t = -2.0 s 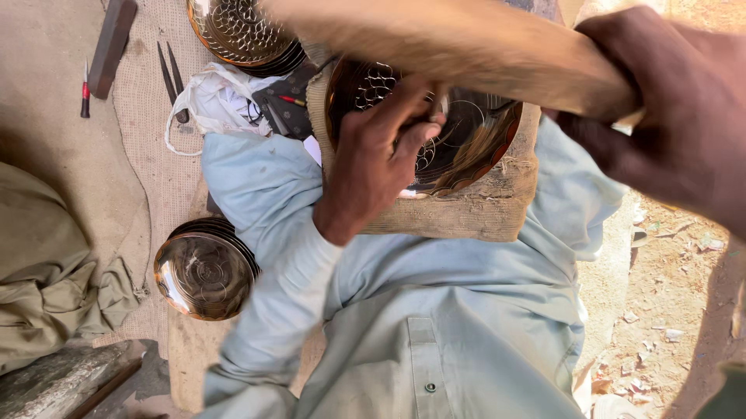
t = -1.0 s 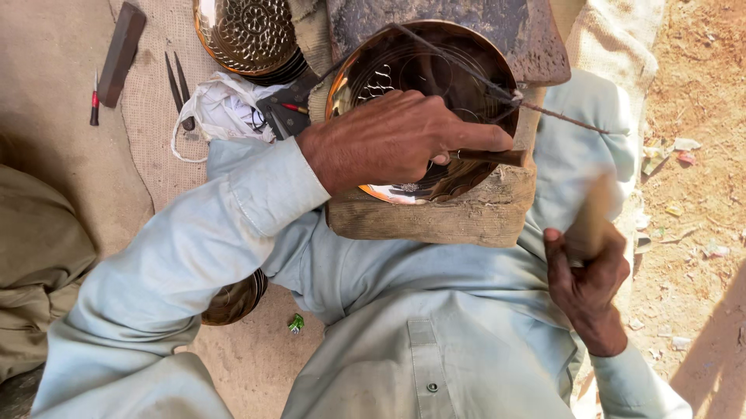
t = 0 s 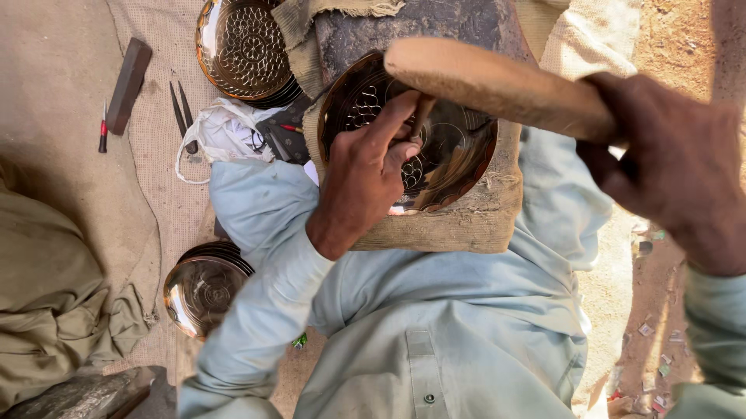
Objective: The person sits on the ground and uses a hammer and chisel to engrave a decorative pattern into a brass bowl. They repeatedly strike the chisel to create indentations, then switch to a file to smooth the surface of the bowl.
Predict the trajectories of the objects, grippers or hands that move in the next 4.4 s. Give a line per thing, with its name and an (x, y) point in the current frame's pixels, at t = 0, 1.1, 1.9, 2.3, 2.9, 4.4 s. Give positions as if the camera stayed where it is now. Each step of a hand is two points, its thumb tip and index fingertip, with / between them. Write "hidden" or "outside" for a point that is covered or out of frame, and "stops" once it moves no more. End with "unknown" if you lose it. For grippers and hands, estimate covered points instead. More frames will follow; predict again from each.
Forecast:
wooden mallet stick: (513, 91) (528, 76) (464, 64) (488, 42) (541, 75) (517, 52)
wooden-handled chisel: (421, 116) (424, 126) (392, 137) (403, 129) (409, 130) (327, 148)
left hand: (416, 143)/(422, 91) (411, 143)/(426, 91) (409, 154)/(383, 117) (409, 154)/(393, 108) (416, 158)/(403, 103) (367, 167)/(320, 125)
right hand: (577, 139)/(596, 87) (593, 94)/(607, 53) (588, 44)/(558, 4) (629, 68)/(616, 34) (642, 89)/(634, 60) (583, 72)/(591, 25)

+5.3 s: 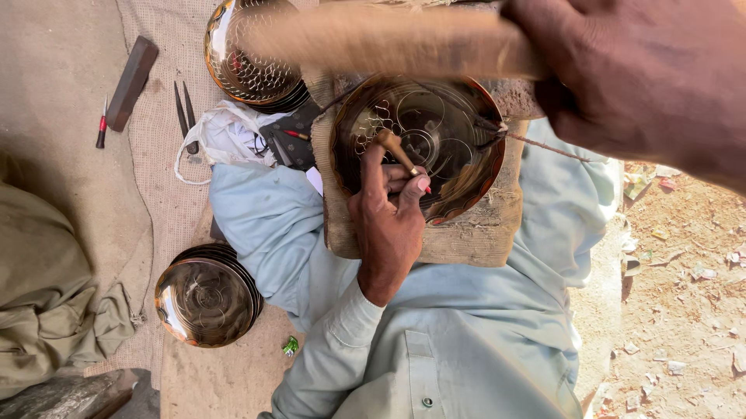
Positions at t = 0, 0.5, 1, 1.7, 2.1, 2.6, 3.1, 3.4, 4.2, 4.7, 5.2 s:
wooden mallet stick: (408, 41) (536, 128) (568, 181) (557, 161) (509, 116) (403, 46) (554, 133) (622, 171) (594, 223) (633, 149) (536, 114)
wooden-handled chisel: (401, 155) (450, 164) (493, 188) (479, 173) (399, 167) (407, 157) (472, 166) (500, 172) (506, 193) (485, 167) (415, 147)
left hand: (424, 176)/(392, 139) (440, 183)/(455, 126) (458, 200)/(519, 163) (451, 188)/(494, 142) (428, 181)/(395, 151) (434, 177)/(403, 142) (461, 183)/(478, 133) (474, 191)/(517, 145) (462, 190)/(533, 177) (453, 188)/(504, 143) (434, 171)/(417, 130)
right hand: (547, 73)/(518, 28) (602, 143)/(616, 110) (584, 213)/(605, 199) (582, 192)/(606, 171) (575, 145)/(576, 108) (547, 92)/(522, 42) (623, 162)/(633, 118) (591, 212)/(629, 191) (570, 246)/(606, 232) (583, 203)/(619, 183) (557, 171)/(585, 124)

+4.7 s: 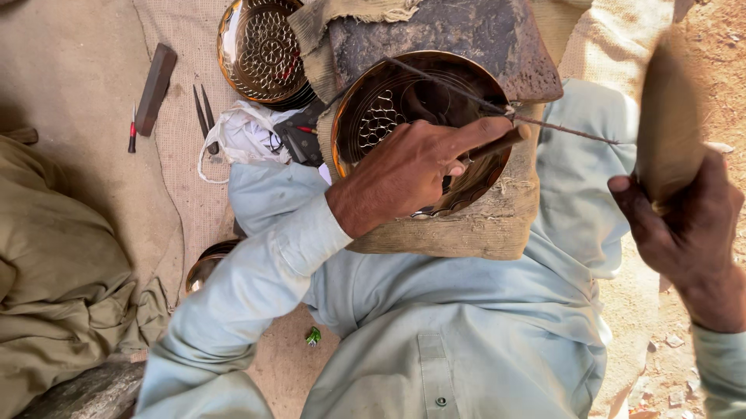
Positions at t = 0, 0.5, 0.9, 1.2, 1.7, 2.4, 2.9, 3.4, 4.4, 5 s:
wooden mallet stick: (668, 122) (551, 86) (446, 96) (485, 77) (613, 114) (664, 212) (577, 103) (629, 55) (463, 46) (526, 81)
wooden-handled chisel: (492, 145) (419, 126) (422, 137) (444, 127) (499, 137) (518, 166) (481, 118) (473, 113) (422, 116) (456, 117)
left hand: (459, 169)/(511, 118) (439, 151)/(420, 108) (440, 147)/(407, 109) (447, 144)/(436, 95) (465, 161)/(513, 108) (474, 155)/(548, 148) (457, 142)/(498, 86) (454, 139)/(472, 86) (435, 136)/(415, 92) (446, 138)/(452, 84)
right hand: (608, 184)/(650, 161) (573, 148)/(606, 94) (560, 111)/(529, 40) (587, 110)/(563, 42) (603, 185)/(638, 146) (581, 222)/(617, 217) (606, 162)/(643, 126) (583, 108)/(608, 57) (572, 64)/(556, 22) (611, 102)/(623, 57)

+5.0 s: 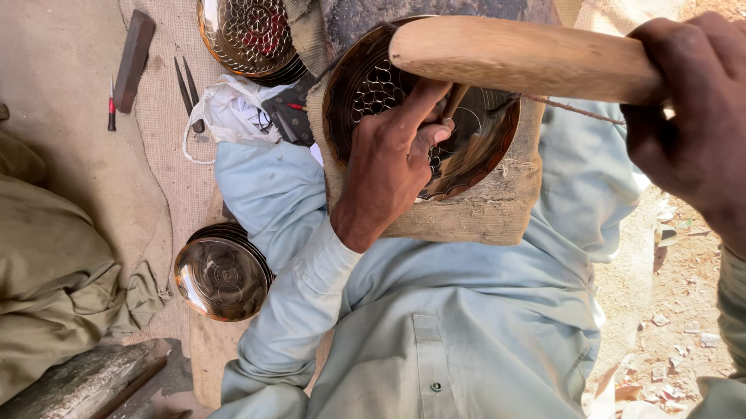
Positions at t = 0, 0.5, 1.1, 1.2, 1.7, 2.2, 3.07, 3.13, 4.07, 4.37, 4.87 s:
wooden mallet stick: (530, 61) (658, 47) (505, 64) (533, 48) (530, 91) (554, 96) (610, 90) (610, 72) (470, 65) (422, 63) (529, 40)
wooden-handled chisel: (452, 102) (442, 92) (352, 135) (355, 130) (384, 57) (443, 121) (468, 120) (463, 117) (371, 133) (396, 129) (421, 118)
partly engraved brass bowl: (421, 111) (421, 111) (425, 131) (424, 129) (448, 111) (429, 100) stops
left hand: (441, 125)/(448, 65) (435, 124)/(439, 66) (384, 153)/(345, 108) (382, 151)/(344, 104) (412, 98)/(383, 27) (427, 152)/(447, 86) (429, 145)/(481, 92) (422, 142)/(471, 85) (406, 148)/(357, 116) (411, 146)/(373, 102) (422, 159)/(406, 98)
right hand: (624, 85)/(643, 33) (595, 92)/(648, 36) (524, 137)/(554, 108) (521, 143)/(548, 121) (519, 175)/(537, 149) (547, 168)/(579, 130) (577, 153)/(612, 125) (576, 144)/(612, 112) unknown

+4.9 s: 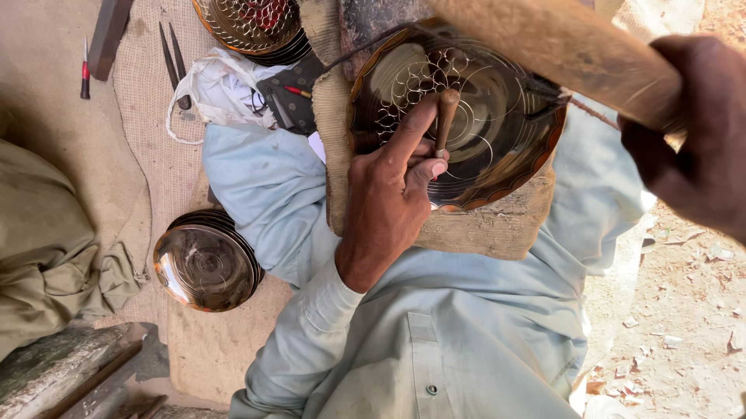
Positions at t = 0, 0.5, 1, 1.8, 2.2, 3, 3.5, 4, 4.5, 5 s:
wooden mallet stick: (571, 49) (588, 65) (680, 74) (673, 78) (454, 33) (608, 31) (515, 71) (594, 157) (571, 218) (642, 120)
wooden-handled chisel: (445, 121) (453, 109) (480, 103) (477, 106) (411, 121) (427, 110) (457, 113) (513, 138) (520, 185) (500, 126)
left hand: (439, 164)/(433, 97) (453, 145)/(451, 80) (456, 142)/(472, 82) (454, 149)/(471, 83) (433, 143)/(400, 95) (447, 137)/(419, 85) (454, 142)/(456, 76) (474, 160)/(538, 105) (489, 180)/(567, 169) (468, 158)/(515, 90)
right hand: (641, 118)/(638, 62) (639, 124)/(675, 82) (659, 118)/(671, 86) (632, 128)/(653, 80) (621, 66)/(580, 32) (587, 85)/(561, 30) (610, 118)/(625, 51) (582, 221)/(638, 193) (551, 253)/(599, 243) (610, 190)/(653, 178)

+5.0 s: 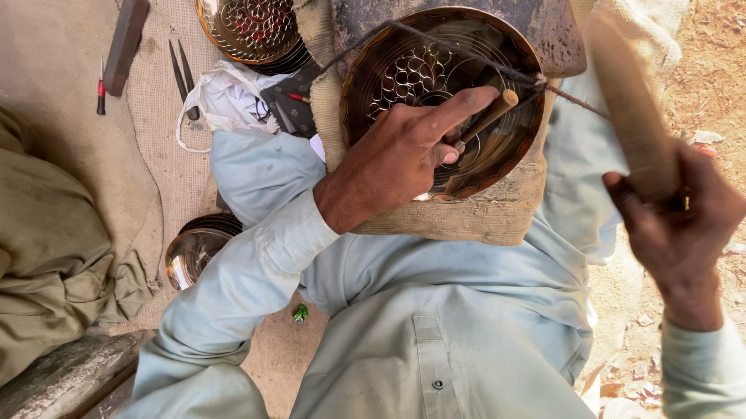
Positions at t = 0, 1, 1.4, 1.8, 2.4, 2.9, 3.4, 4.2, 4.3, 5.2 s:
wooden mallet stick: (633, 111) (427, 65) (412, 31) (477, 57) (676, 68) (580, 147) (589, 156) (517, 36) (615, 9) (502, 54)
wooden-handled chisel: (485, 120) (404, 126) (402, 116) (415, 114) (462, 113) (495, 141) (503, 147) (435, 101) (421, 105) (414, 129)
left hand: (457, 153)/(495, 84) (428, 144)/(383, 97) (430, 141)/(390, 97) (435, 138)/(399, 88) (451, 152)/(461, 84) (464, 161)/(510, 104) (463, 160)/(527, 113) (442, 143)/(427, 78) (437, 143)/(413, 84) (438, 145)/(396, 103)
right hand: (607, 182)/(649, 168) (563, 57)/(521, 10) (561, 55)/(533, 11) (597, 73)/(583, 10) (612, 135)/(653, 94) (587, 199)/(637, 182) (594, 207)/(634, 198) (617, 67)/(623, 20) (620, 54)/(605, 15) (645, 28)/outside

